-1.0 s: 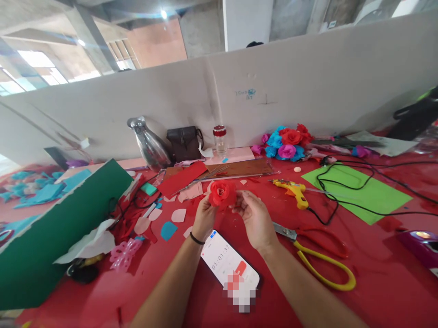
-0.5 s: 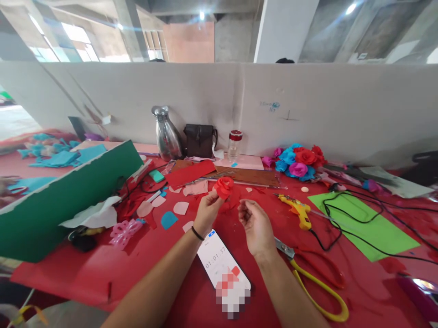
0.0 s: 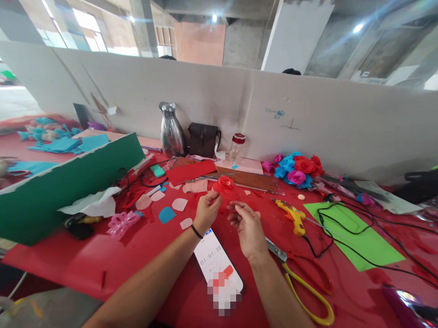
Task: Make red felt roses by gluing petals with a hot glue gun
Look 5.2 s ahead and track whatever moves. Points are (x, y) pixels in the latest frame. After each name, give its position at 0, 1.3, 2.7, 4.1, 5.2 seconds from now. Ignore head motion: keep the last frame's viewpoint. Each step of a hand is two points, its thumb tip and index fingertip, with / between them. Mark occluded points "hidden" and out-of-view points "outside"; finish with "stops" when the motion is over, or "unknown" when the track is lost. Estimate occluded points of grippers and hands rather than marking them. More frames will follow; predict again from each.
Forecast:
red felt rose: (224, 186) (228, 196) (233, 203) (239, 217) (239, 218)
left hand: (227, 196)/(228, 200) (224, 204)/(231, 202) (226, 208)/(229, 209) (233, 218)/(232, 221) (233, 219)/(233, 221)
right hand: (235, 207)/(232, 204) (236, 205)/(240, 214) (255, 200)/(251, 202) (248, 205)/(247, 207) (252, 204)/(243, 211)

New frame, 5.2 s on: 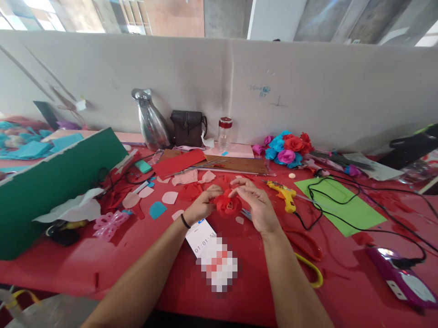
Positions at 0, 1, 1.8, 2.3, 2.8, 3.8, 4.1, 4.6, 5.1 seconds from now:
red felt rose: (228, 204) (218, 186) (212, 182) stops
left hand: (223, 206)/(223, 208) (226, 194)/(221, 196) (217, 188)/(215, 188) (218, 190)/(216, 190) (217, 189)/(216, 190) (216, 190)/(217, 189) (216, 187)/(215, 188) (219, 187)/(216, 191) (220, 188)/(216, 192)
right hand: (238, 189)/(230, 197) (240, 185)/(239, 188) (243, 183)/(238, 188) (224, 191)/(223, 191) (221, 192)/(220, 197) (225, 193)/(224, 193) (218, 194)/(216, 192) stops

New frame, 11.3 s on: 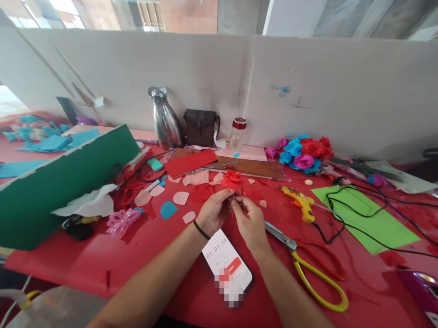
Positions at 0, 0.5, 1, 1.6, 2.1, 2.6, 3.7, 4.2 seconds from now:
red felt rose: (233, 179) (227, 179) (221, 177) (229, 180) (227, 176) (228, 175) (235, 178) (235, 178)
yellow hot glue gun: (302, 201) (302, 201) (302, 201) (302, 199) (306, 183) (263, 201) (258, 202) (258, 202)
left hand: (234, 190)/(234, 193) (228, 188)/(229, 190) (223, 185)/(221, 188) (227, 191)/(225, 190) (224, 189)/(223, 187) (223, 190)/(222, 186) (227, 192)/(228, 187) (228, 192)/(228, 187)
right hand: (232, 200)/(228, 202) (229, 202)/(224, 204) (240, 202)/(234, 205) (299, 208)/(302, 212) (288, 191)/(286, 192) (254, 208)/(257, 212) (251, 209)/(253, 211) (250, 209)/(254, 212)

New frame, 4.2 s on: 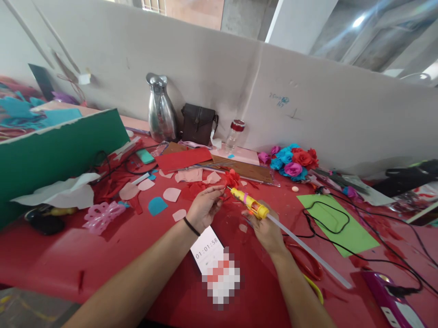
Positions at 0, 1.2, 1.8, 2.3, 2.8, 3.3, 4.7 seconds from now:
red felt rose: (231, 179) (226, 178) (213, 163) (204, 157) (157, 139) (158, 139) (202, 156)
yellow hot glue gun: (252, 204) (291, 208) (294, 216) stops
left hand: (223, 193)/(224, 188) (218, 190)/(218, 185) (207, 178)/(204, 177) (199, 173)/(196, 172) (164, 159)/(158, 154) (163, 159)/(158, 154) (200, 173)/(197, 169)
right hand: (244, 210)/(247, 214) (284, 213)/(289, 220) (240, 212)/(235, 205) (238, 202)/(235, 205) (246, 206)/(245, 201) (226, 184)/(226, 184) (219, 187)/(215, 188)

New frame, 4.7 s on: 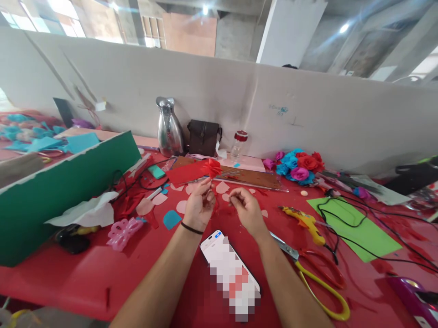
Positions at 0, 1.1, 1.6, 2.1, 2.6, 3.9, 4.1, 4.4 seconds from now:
red felt rose: (213, 169) (245, 187) (243, 188) (241, 186) (238, 184) (235, 183) stops
red felt petal: (229, 197) (252, 201) (254, 200) (249, 192) hidden hidden hidden hidden
left hand: (212, 185)/(209, 181) (242, 202)/(236, 200) (244, 198)/(237, 201) (241, 195)/(233, 202) (235, 194)/(236, 200) (236, 194)/(230, 198) (235, 194)/(231, 196) (236, 195)/(227, 197)
right hand: (230, 197)/(227, 198) (249, 196)/(248, 198) (246, 198)/(252, 199) (244, 197)/(248, 197) (242, 199)/(242, 196) (233, 203)/(231, 203) (233, 204)/(230, 203) (233, 205)/(230, 208)

